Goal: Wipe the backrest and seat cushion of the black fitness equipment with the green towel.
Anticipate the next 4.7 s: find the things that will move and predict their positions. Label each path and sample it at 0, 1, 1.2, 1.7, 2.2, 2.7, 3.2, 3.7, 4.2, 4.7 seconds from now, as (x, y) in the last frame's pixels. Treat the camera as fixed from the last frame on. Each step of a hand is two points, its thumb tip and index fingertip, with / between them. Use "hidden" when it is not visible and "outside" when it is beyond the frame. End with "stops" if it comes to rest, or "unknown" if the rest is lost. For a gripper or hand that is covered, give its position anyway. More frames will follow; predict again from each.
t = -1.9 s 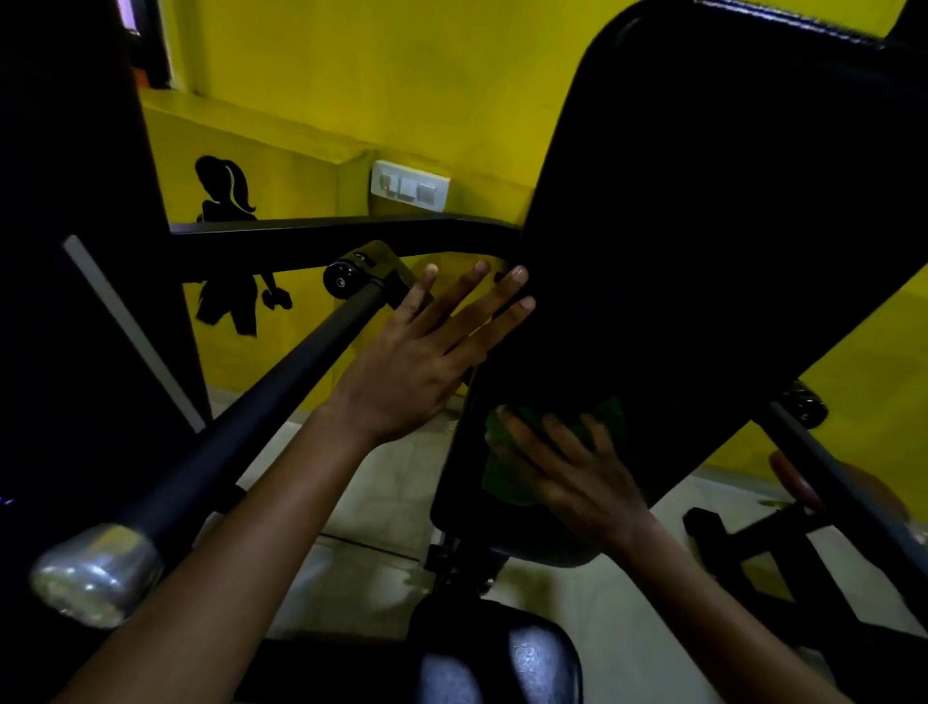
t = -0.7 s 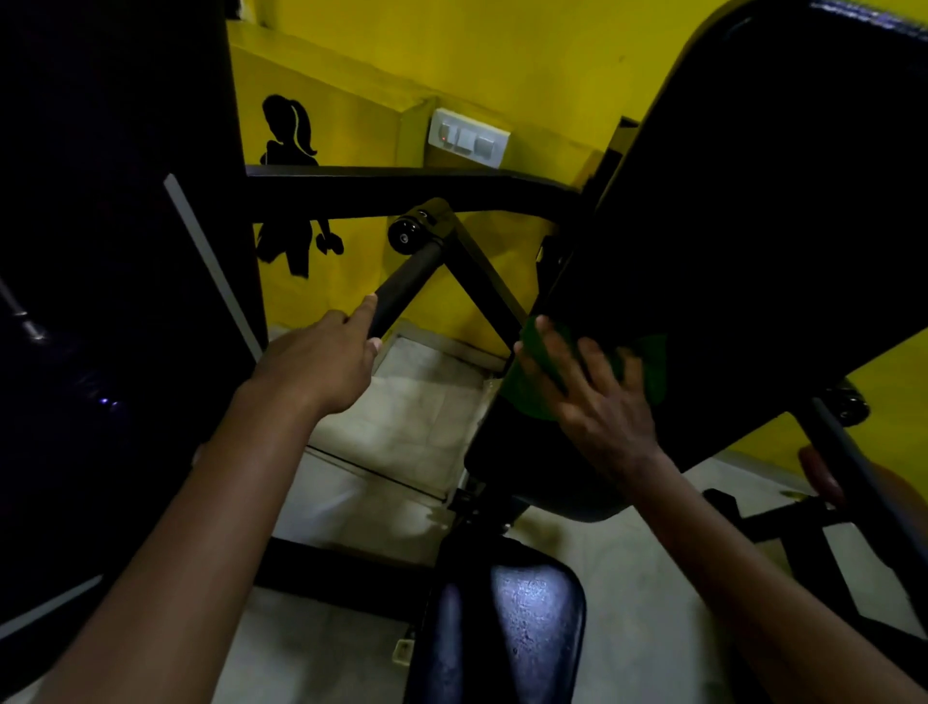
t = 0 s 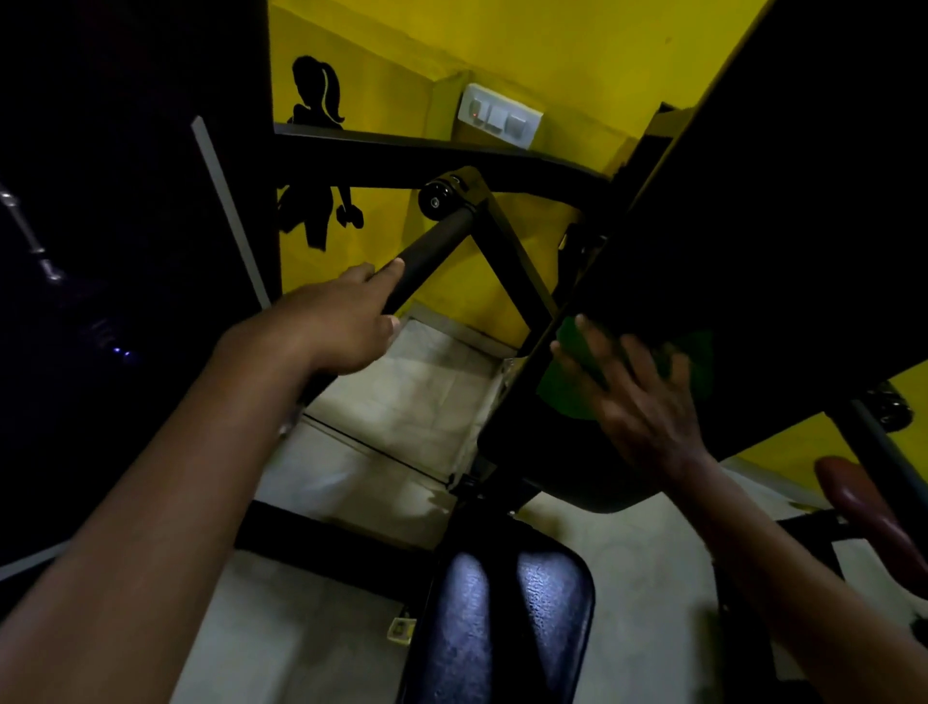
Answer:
green towel: (616, 369) (533, 424) (547, 440) (528, 447) (534, 448) (582, 486) (599, 480) (738, 391) outside outside
left hand: (390, 308)/(393, 244) (489, 660)/(473, 593) (488, 656)/(473, 591) (488, 653)/(472, 589) (486, 655)/(473, 589) (487, 652)/(473, 591) (489, 647)/(471, 587) (633, 432)/(644, 356) outside outside
right hand: (588, 382)/(563, 343) (521, 441)/(507, 419) (533, 451)/(521, 423) (509, 467)/(506, 448) (524, 497)/(529, 491) (591, 520)/(596, 514) (600, 483)/(582, 474) (721, 399)/(690, 370) outside outside

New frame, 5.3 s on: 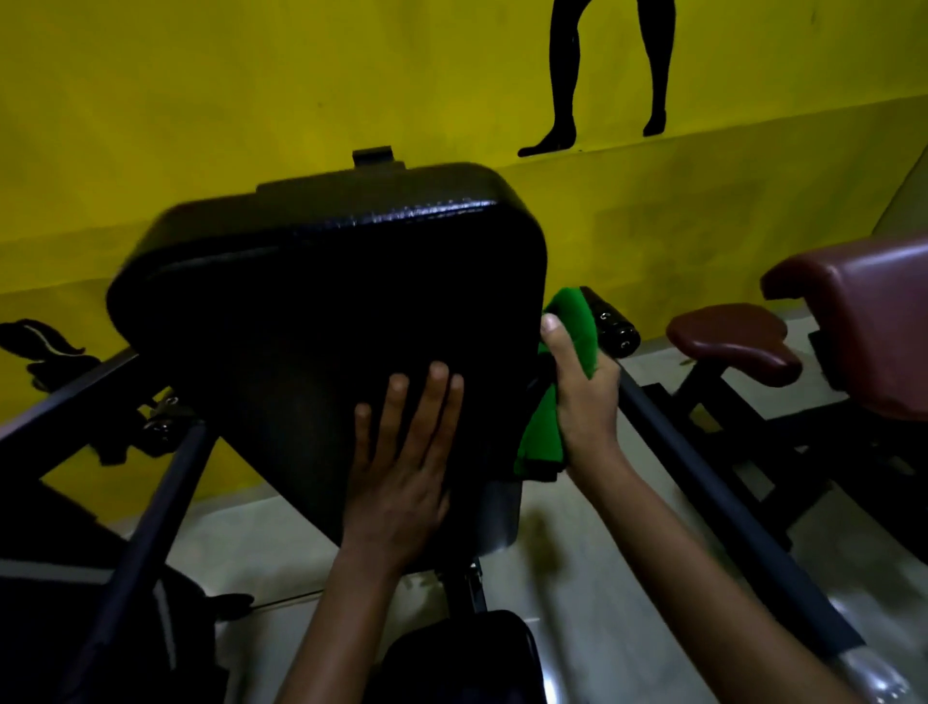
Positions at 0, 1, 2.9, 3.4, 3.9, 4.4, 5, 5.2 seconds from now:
green towel: (555, 385) (537, 505) (361, 231) (184, 245) (259, 340) (255, 416) (302, 423) (315, 460)
left hand: (458, 443)/(454, 376) (433, 516)/(447, 485) (317, 478)/(315, 394) (100, 585)/(74, 523) (120, 581)/(107, 526) (134, 588)/(119, 529) (120, 569)/(149, 489) (127, 565)/(150, 486)
right hand: (537, 341)/(526, 358) (530, 459)/(525, 470) (263, 236)/(319, 96) (122, 386)/(139, 325) (225, 446)/(238, 394) (225, 492)/(252, 450) (270, 509)/(292, 477) (277, 528)/(298, 503)

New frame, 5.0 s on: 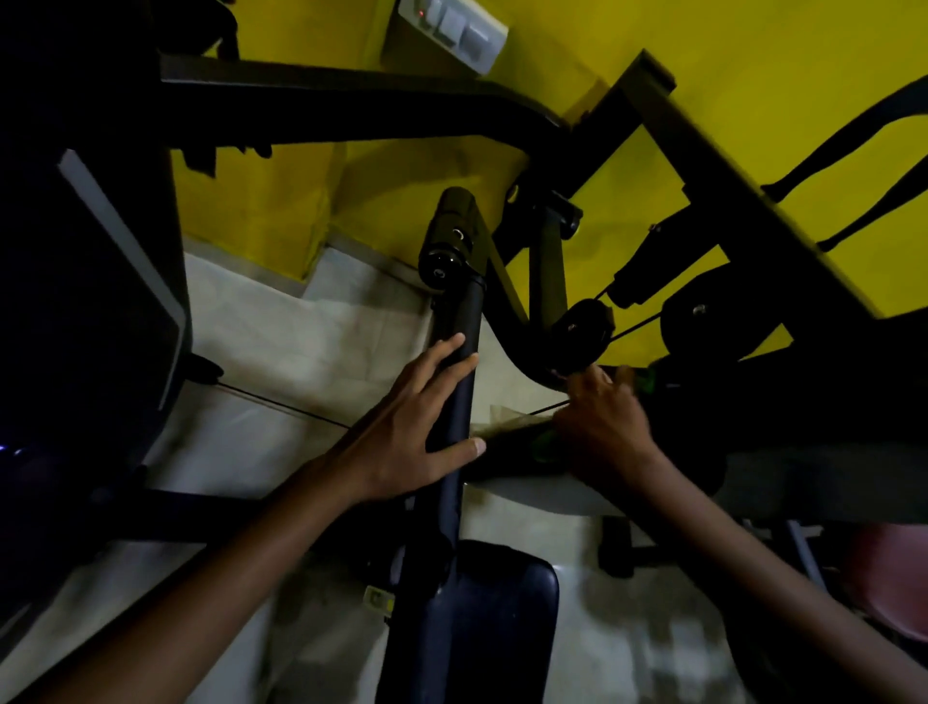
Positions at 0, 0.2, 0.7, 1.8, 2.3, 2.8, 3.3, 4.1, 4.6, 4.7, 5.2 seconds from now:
green towel: (631, 389) (593, 413) (554, 425) hidden hidden hidden hidden (663, 598) (576, 580) (547, 582) (555, 575)
left hand: (485, 442)/(480, 353) (483, 438)/(480, 351) (480, 432)/(484, 347) (475, 426)/(484, 351) (475, 427)/(486, 350) (477, 427)/(489, 349) (516, 436)/(536, 380) (633, 602)/(625, 542) (515, 595)/(502, 550) (491, 596)/(478, 551) (477, 593)/(480, 550)
right hand: (545, 434)/(560, 410) (521, 443)/(531, 426) (486, 453)/(493, 424) unknown

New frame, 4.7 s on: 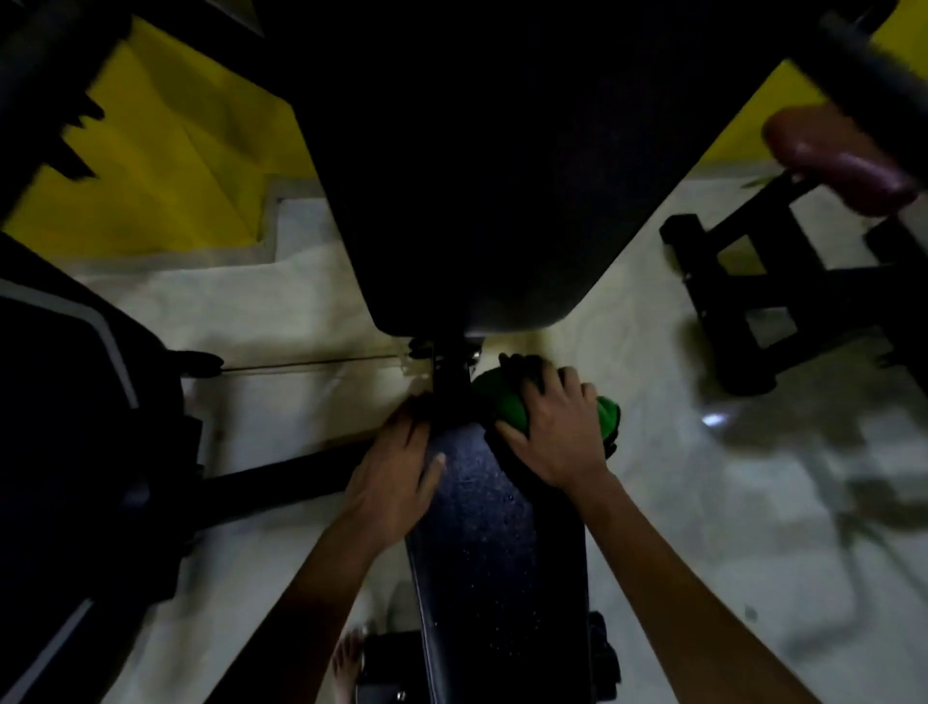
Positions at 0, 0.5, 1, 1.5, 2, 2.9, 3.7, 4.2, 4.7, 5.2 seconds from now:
green towel: (539, 406) (549, 393) (505, 438) (447, 522) (474, 561) (511, 625) outside (573, 648) (606, 561) (603, 521)
left hand: (443, 448)/(429, 403) (438, 452)/(431, 402) (399, 436)/(411, 404) (395, 418)/(417, 397) (437, 437)/(448, 395) (477, 478)/(487, 421) (479, 527)/(492, 472) (490, 518)/(499, 471) (543, 433)/(538, 385) (541, 428)/(535, 380)
right hand: (493, 420)/(514, 373) (498, 402)/(531, 364) (442, 451)/(467, 396) (417, 591)/(402, 508) (446, 621)/(417, 549) (470, 673)/(449, 589) outside (519, 686)/(516, 593) (579, 520)/(602, 469) (577, 501)/(580, 478)

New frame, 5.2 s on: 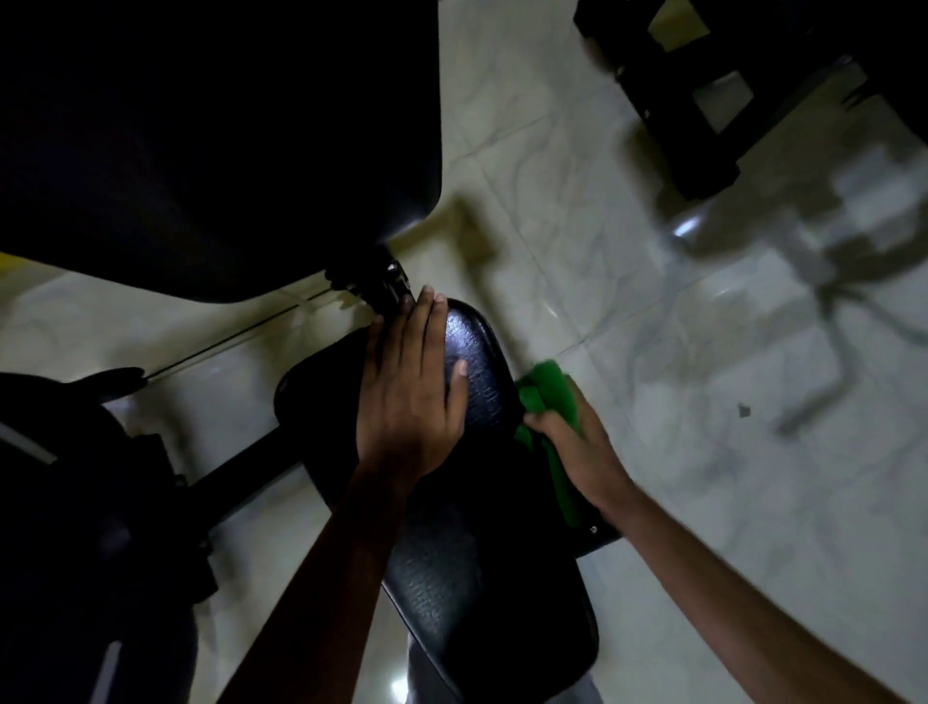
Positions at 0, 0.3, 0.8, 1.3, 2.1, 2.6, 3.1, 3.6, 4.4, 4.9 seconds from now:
green towel: (551, 430) (519, 339) (523, 365) (561, 484) outside outside (555, 454) (445, 331) (304, 360) (275, 426)
left hand: (451, 353)/(426, 296) (451, 352)/(428, 292) (456, 358)/(433, 300) (494, 452)/(516, 396) (533, 597)/(579, 553) (534, 594)/(578, 552) (466, 444)/(470, 386) (430, 479)/(401, 422) (439, 487)/(397, 444) (473, 584)/(421, 564)
right hand: (518, 418)/(516, 390) (497, 347)/(497, 313) (498, 340)/(496, 318) (539, 464)/(538, 442) outside/(533, 686) outside/(531, 703) (542, 426)/(560, 399) (415, 354)/(425, 288) (254, 409)/(273, 371) (271, 521)/(252, 459)

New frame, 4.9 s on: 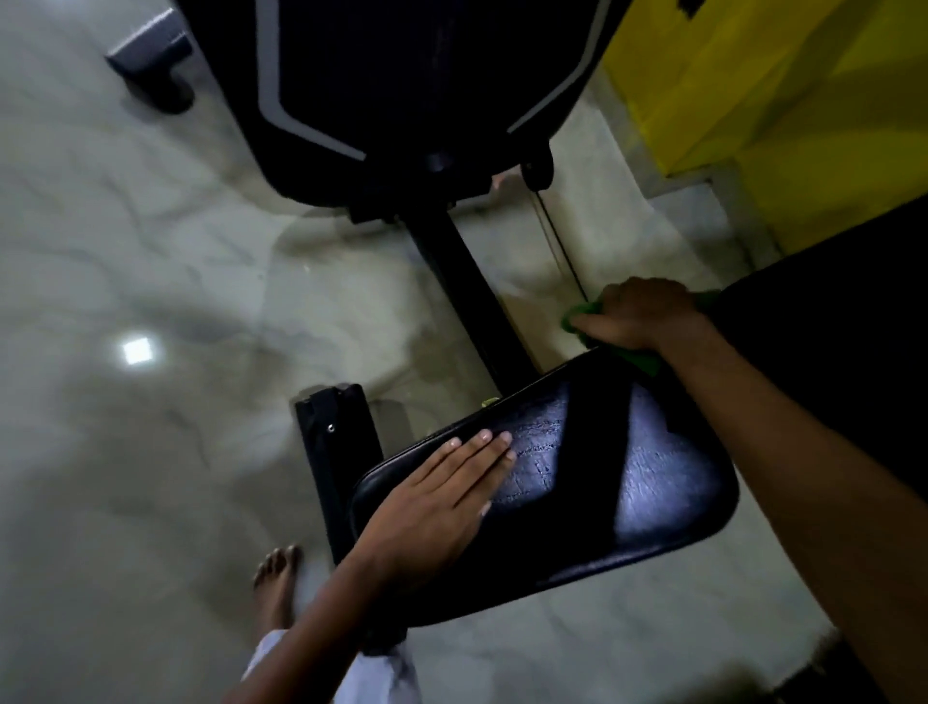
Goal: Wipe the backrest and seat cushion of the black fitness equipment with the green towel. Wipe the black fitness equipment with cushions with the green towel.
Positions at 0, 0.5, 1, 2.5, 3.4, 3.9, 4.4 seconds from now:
green towel: (631, 334) (569, 363) (496, 389) outside hidden hidden hidden
left hand: (484, 495)/(503, 446) (455, 507)/(472, 456) (421, 533)/(442, 480) unknown
right hand: (551, 320)/(585, 306) (492, 365)/(521, 349) (444, 400)/(464, 405) unknown

